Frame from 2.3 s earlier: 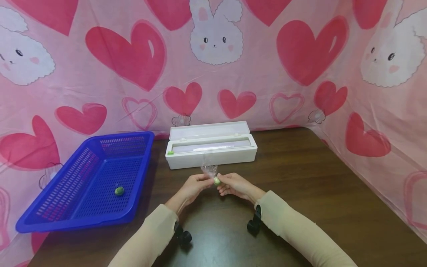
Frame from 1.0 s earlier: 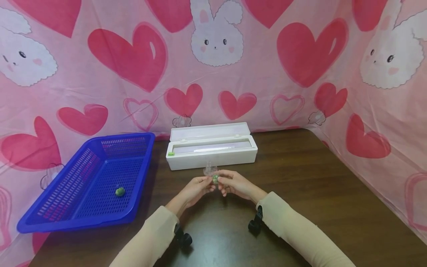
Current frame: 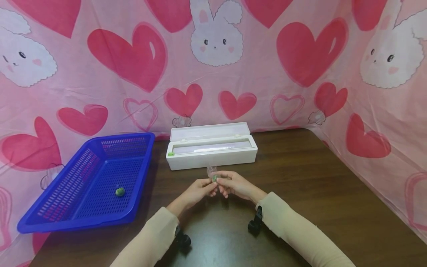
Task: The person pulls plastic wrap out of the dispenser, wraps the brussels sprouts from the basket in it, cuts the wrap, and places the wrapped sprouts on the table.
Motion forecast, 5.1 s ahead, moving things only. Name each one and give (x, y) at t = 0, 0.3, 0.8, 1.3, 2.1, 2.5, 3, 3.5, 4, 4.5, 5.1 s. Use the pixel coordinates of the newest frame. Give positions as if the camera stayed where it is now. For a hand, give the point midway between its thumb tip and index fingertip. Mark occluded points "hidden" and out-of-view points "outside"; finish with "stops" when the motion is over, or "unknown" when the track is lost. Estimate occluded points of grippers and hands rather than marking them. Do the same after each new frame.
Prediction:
left hand: (218, 186) (217, 186) (217, 183) (218, 180) (216, 182) (215, 181) (217, 181) (216, 181) (214, 180) stops

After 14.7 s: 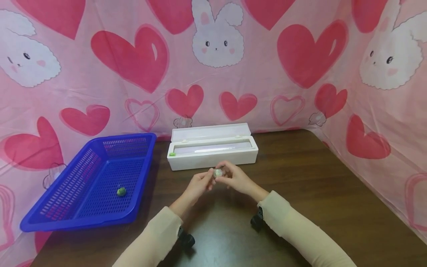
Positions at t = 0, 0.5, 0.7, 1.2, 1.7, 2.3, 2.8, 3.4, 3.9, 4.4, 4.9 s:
brussels sprout in plastic wrap: (218, 173) (220, 169) (223, 167) (232, 164) (242, 161) (254, 162) (261, 166) (265, 169) stops
left hand: (214, 176) (208, 164) (205, 162) (194, 151) (187, 146) (179, 144) (178, 153) (178, 156) (178, 157) (178, 154) (177, 152)
right hand: (216, 175) (219, 171) (221, 169) (231, 165) (242, 163) (253, 164) (260, 167) (264, 170) (265, 172) (270, 163) (257, 146)

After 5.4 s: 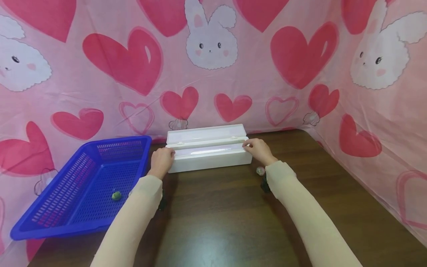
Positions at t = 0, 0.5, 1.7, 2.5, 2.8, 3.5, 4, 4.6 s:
clear plastic wrap sheet: (209, 151) (209, 151) (209, 147) (208, 145) (208, 144) (208, 142) (209, 146) (212, 157)
left hand: (172, 153) (170, 153) (167, 145) (163, 138) (162, 136) (158, 132) (159, 139) (169, 166)
right hand: (244, 147) (245, 144) (250, 136) (251, 130) (253, 128) (257, 126) (262, 130) (266, 148)

